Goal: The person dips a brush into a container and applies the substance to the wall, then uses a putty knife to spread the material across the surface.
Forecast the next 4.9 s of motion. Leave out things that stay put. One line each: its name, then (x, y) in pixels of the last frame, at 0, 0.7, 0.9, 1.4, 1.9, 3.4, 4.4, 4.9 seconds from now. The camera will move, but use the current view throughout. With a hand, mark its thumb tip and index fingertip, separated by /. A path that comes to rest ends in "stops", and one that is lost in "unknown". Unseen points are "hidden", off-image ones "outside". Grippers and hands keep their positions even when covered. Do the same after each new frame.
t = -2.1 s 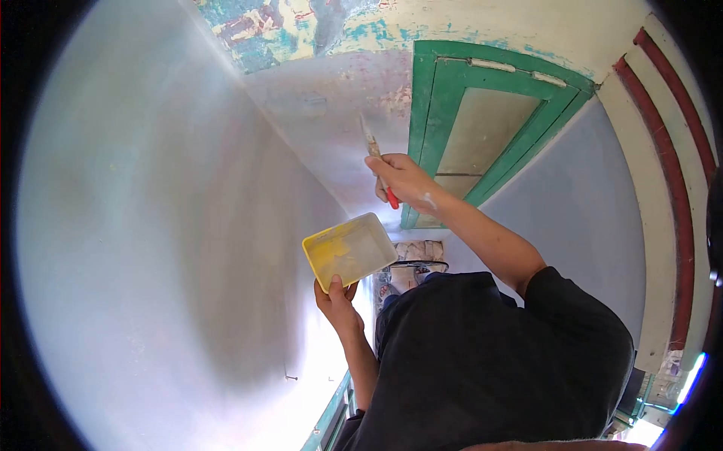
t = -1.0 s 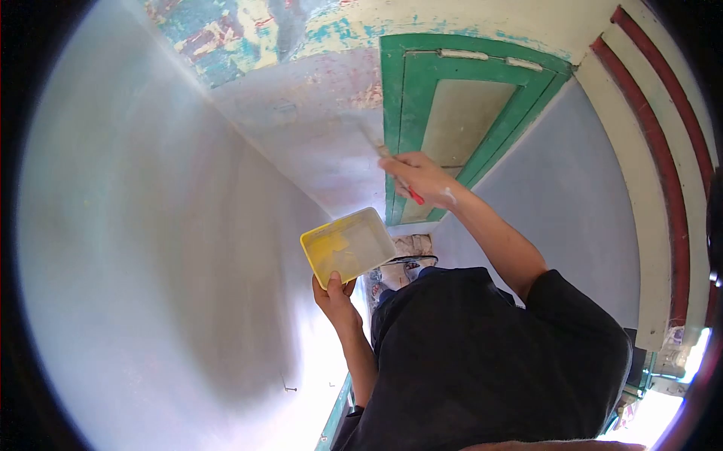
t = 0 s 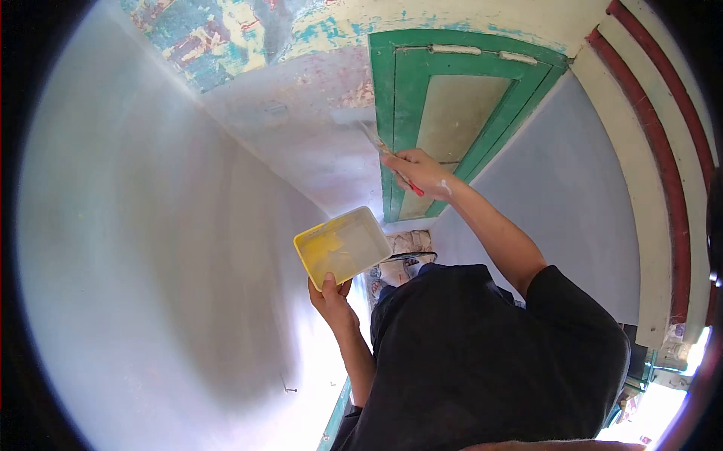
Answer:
paintbrush with red-tipped handle: (390, 157) (401, 156) (374, 144) (368, 138) (371, 129) (378, 115) (383, 105) (396, 104)
left hand: (327, 274)/(322, 262) (321, 276)/(317, 263) (323, 273)/(321, 260) (321, 272)/(320, 259) (321, 268)/(320, 255) (312, 269)/(313, 254) (311, 278)/(312, 263) (313, 282)/(314, 265)
right hand: (386, 157)/(400, 177) (396, 154)/(412, 172) (368, 148)/(387, 165) (362, 140)/(378, 157) (364, 129)/(381, 147) (378, 112)/(397, 131) (385, 106)/(406, 127) (401, 99)/(416, 124)

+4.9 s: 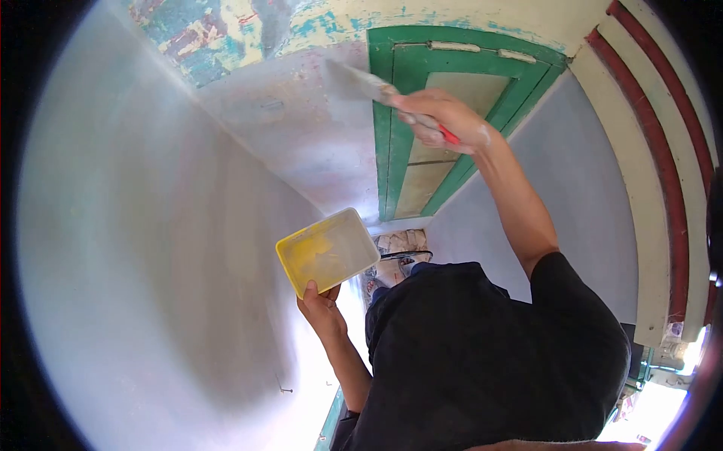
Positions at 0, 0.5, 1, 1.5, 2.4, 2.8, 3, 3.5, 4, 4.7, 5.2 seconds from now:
yellow plastic paint tray: (328, 251) (321, 257) (325, 255) (322, 251) (328, 242) (326, 248) (331, 241) (337, 236) (333, 243) stops
paintbrush with red-tipped handle: (394, 99) (403, 95) (415, 84) (410, 77) (360, 66) (370, 95) (352, 81) (361, 84) (367, 82) (371, 63) (381, 65)
left hand: (309, 280)/(310, 263) (304, 288)/(304, 272) (306, 285)/(309, 270) (303, 281)/(305, 266) (310, 270)/(311, 254) (309, 277)/(311, 263) (313, 269)/(315, 254) (316, 263)/(319, 249) (315, 270)/(316, 256) (311, 270)/(312, 253) (310, 274)/(311, 259)
right hand: (400, 95)/(415, 120) (406, 89)/(421, 115) (417, 77)/(429, 105) (414, 66)/(422, 95) (355, 61)/(376, 87) (376, 100)/(397, 122) (349, 95)/(376, 95) (358, 91)/(396, 104) (362, 84)/(399, 107) (363, 71)/(396, 94) (371, 75)/(402, 99)

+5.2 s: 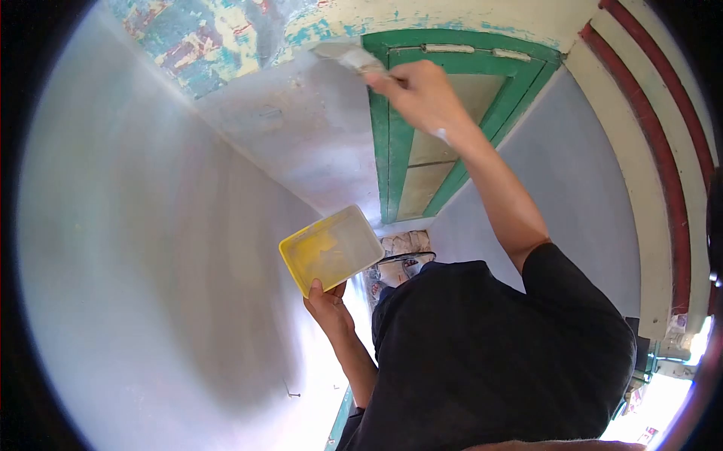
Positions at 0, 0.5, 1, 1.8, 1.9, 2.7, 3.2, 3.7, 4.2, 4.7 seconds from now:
yellow plastic paint tray: (331, 249) (330, 253) (319, 264) (323, 280) (324, 278) (326, 282) (331, 271) (332, 269) (326, 281) (327, 291)
paintbrush with red-tipped handle: (376, 71) (367, 81) (370, 128) (305, 157) (345, 145) (313, 149) (319, 142) (304, 152) (346, 157) (275, 182)
left hand: (313, 279)/(314, 264) (312, 282)/(313, 267) (304, 296)/(304, 279) (309, 309)/(310, 296) (310, 306)/(311, 293) (313, 312)/(313, 299) (316, 300)/(317, 287) (316, 298)/(317, 283) (314, 309)/(312, 297) (316, 319)/(313, 305)
right hand: (367, 81)/(398, 103) (357, 95)/(386, 114) (367, 140)/(362, 157) (298, 159)/(306, 164) (328, 154)/(339, 156) (304, 153)/(312, 151) (312, 144)/(321, 144) (306, 158)/(312, 156) (341, 164)/(350, 163) (273, 182)/(282, 177)

